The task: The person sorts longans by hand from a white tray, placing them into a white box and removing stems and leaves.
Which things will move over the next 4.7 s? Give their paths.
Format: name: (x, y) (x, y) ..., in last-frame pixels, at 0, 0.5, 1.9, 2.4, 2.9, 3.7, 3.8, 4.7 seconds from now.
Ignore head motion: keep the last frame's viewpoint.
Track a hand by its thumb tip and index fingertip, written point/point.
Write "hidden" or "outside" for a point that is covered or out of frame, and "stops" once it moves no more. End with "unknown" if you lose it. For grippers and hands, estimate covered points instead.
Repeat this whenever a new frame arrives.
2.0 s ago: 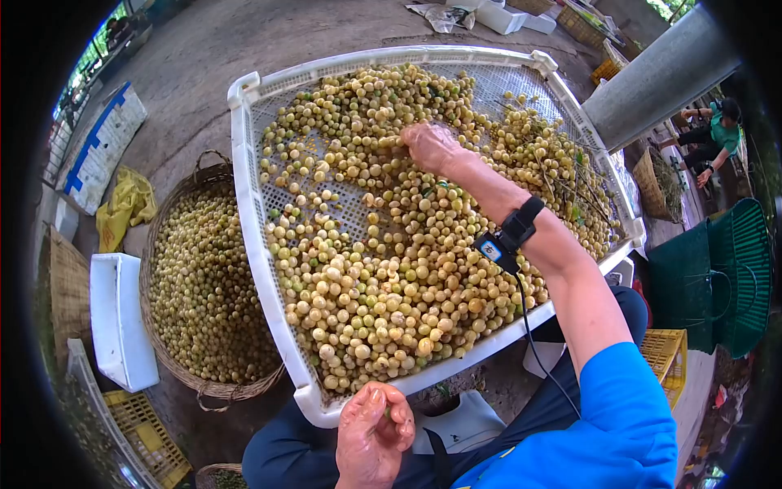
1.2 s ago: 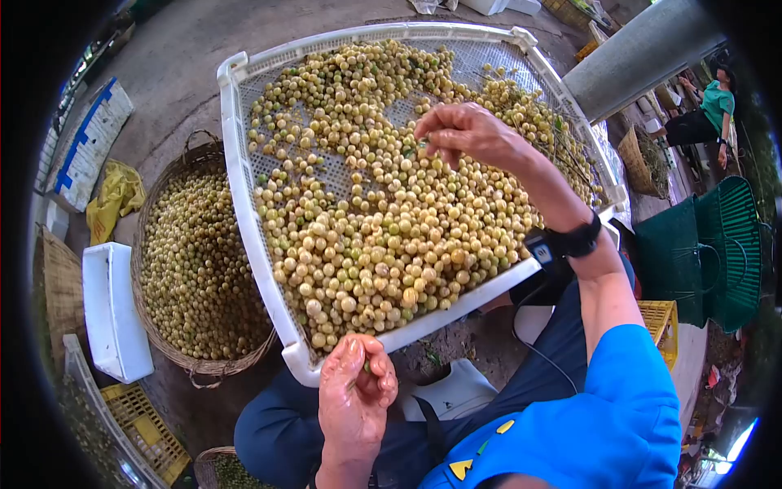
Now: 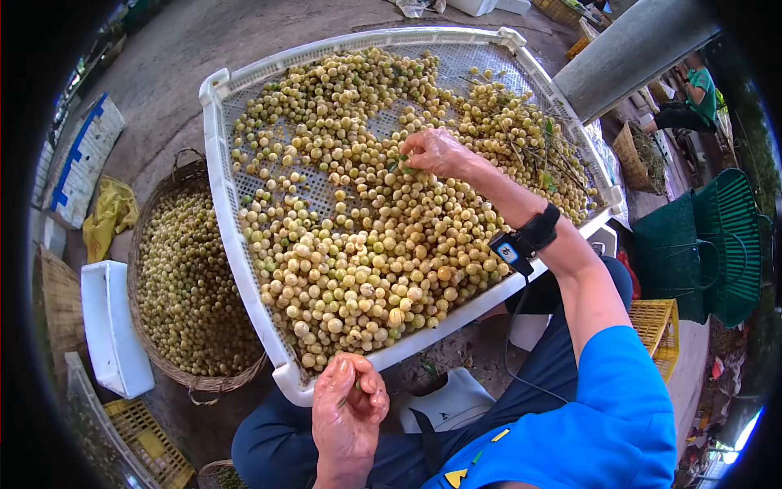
handful of yellow and green longans: (358, 385) (355, 392) (353, 414) hidden hidden (344, 415) (343, 410) (348, 399)
left hand: (340, 360)/(359, 369) (337, 366)/(357, 375) (333, 385)/(353, 391) unknown
right hand: (412, 163)/(405, 152) (427, 173)/(417, 174) (437, 389)/(441, 376) unknown

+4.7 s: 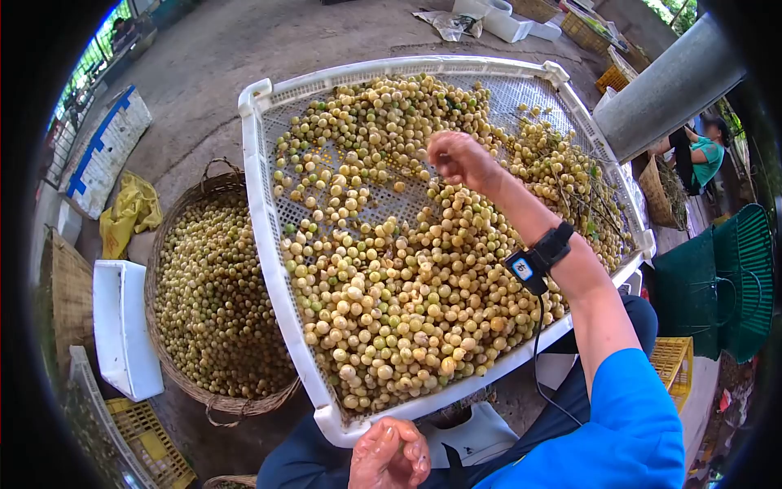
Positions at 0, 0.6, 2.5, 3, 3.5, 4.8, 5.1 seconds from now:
handful of yellow and green longans: (414, 455) (416, 448) hidden (442, 432) hidden (655, 348) (626, 338)
left hand: (387, 429)/(410, 440) (399, 424)/(417, 438) (422, 459)/(439, 459) (396, 418)/(412, 413) (415, 377)/(414, 366) (434, 378)/(431, 375) (433, 376)/(431, 375)
right hand: (432, 147)/(432, 151) (439, 170)/(440, 170) (438, 262)/(442, 259) (457, 412)/(457, 417) (429, 370)/(417, 386) (662, 343)/(660, 331) (635, 325)/(631, 321)

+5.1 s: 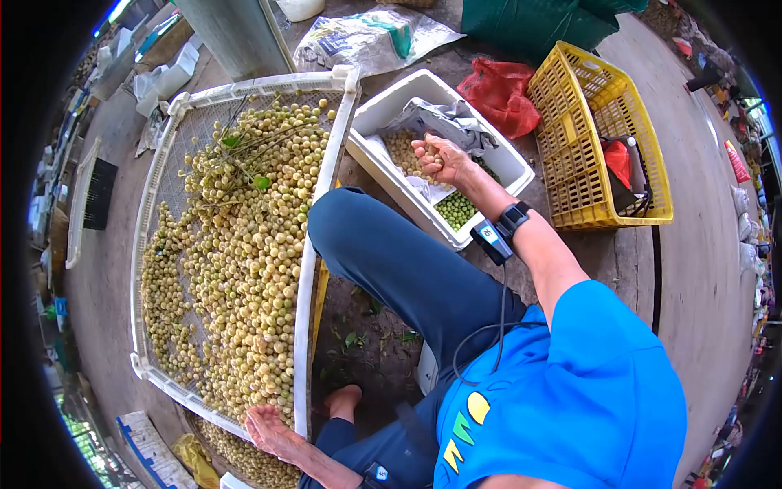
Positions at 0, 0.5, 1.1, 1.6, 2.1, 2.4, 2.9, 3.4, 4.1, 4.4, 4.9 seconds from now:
left hand: (249, 413)/(253, 410) (247, 408)/(252, 407) (295, 395)/(292, 398) (355, 394)/(341, 393) (358, 373)/(344, 367) (359, 379)/(347, 373) (356, 393)/(351, 389) (354, 396)/(347, 392) (253, 438)/(258, 438) (253, 437)/(258, 438) (238, 417)/(242, 418)
right hand: (424, 138)/(414, 143) (415, 138)/(409, 136) (412, 140)/(412, 139) (408, 132)/(407, 130) (408, 134)/(408, 134) (407, 138)/(407, 137) (434, 145)/(436, 142) (538, 158)/(537, 159) (541, 184)/(540, 179) (538, 184)/(537, 179) (543, 201)/(543, 199)

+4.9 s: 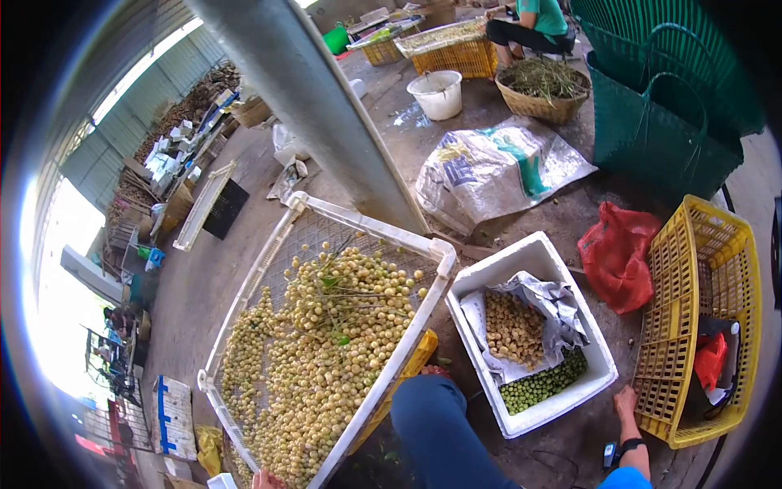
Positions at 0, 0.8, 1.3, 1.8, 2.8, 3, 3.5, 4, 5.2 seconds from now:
left hand: (261, 470)/(263, 472) (262, 486)/(266, 486) (262, 484)/(265, 483) (266, 473)/(268, 472) (261, 479)/(264, 478) stops
right hand: (622, 393)/(623, 391) (527, 384)/(534, 388) (539, 394)/(538, 386) (307, 423)/(308, 411) (261, 381)/(262, 378) (262, 382)/(262, 380) (231, 388)/(237, 399) (228, 467)/(239, 469) (259, 408)/(259, 403)

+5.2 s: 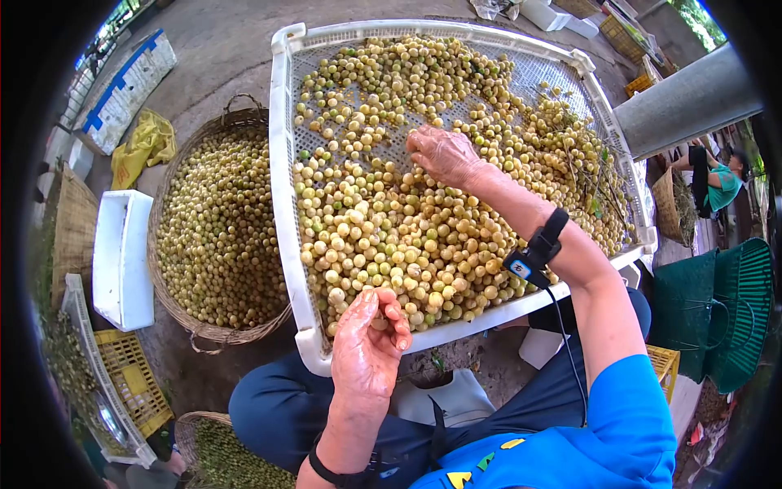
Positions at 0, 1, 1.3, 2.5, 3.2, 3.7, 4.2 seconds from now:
left hand: (368, 296)/(387, 295) (381, 315)/(398, 308) (383, 310)/(394, 299) (367, 312)/(387, 318) (355, 321)/(375, 330) (363, 321)/(382, 327) (375, 316)/(395, 324)
right hand: (413, 155)/(416, 147) (687, 291)/(681, 286) (643, 335)/(640, 336) (407, 141)/(406, 136) (412, 187)/(410, 181) (399, 186)/(377, 175) (397, 183)/(384, 173)

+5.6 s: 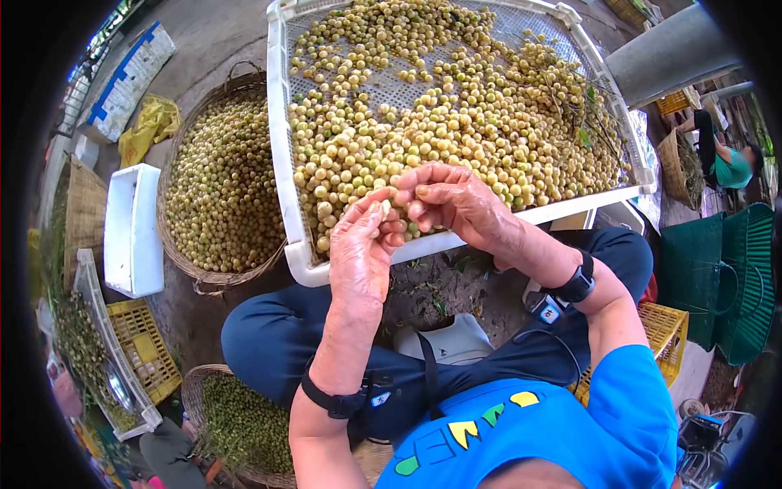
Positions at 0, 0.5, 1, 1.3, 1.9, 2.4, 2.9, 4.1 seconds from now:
handful of pale yellow longans: (390, 215) (356, 225) (355, 224) (353, 223) (366, 221) (353, 227) (346, 235) (350, 228)
left hand: (376, 205)/(383, 195) (339, 197)/(357, 201) (342, 200)/(358, 202) (341, 199)/(356, 202) (349, 199)/(375, 196) (334, 198)/(353, 201) (335, 203)/(350, 211) (326, 200)/(357, 189)
right hand: (421, 194)/(403, 189) (424, 172)/(414, 164) (434, 117)/(428, 114) (400, 122)/(401, 118) (380, 122)/(379, 143) (329, 125)/(327, 110) (400, 176)/(381, 156) (374, 131)/(373, 132)

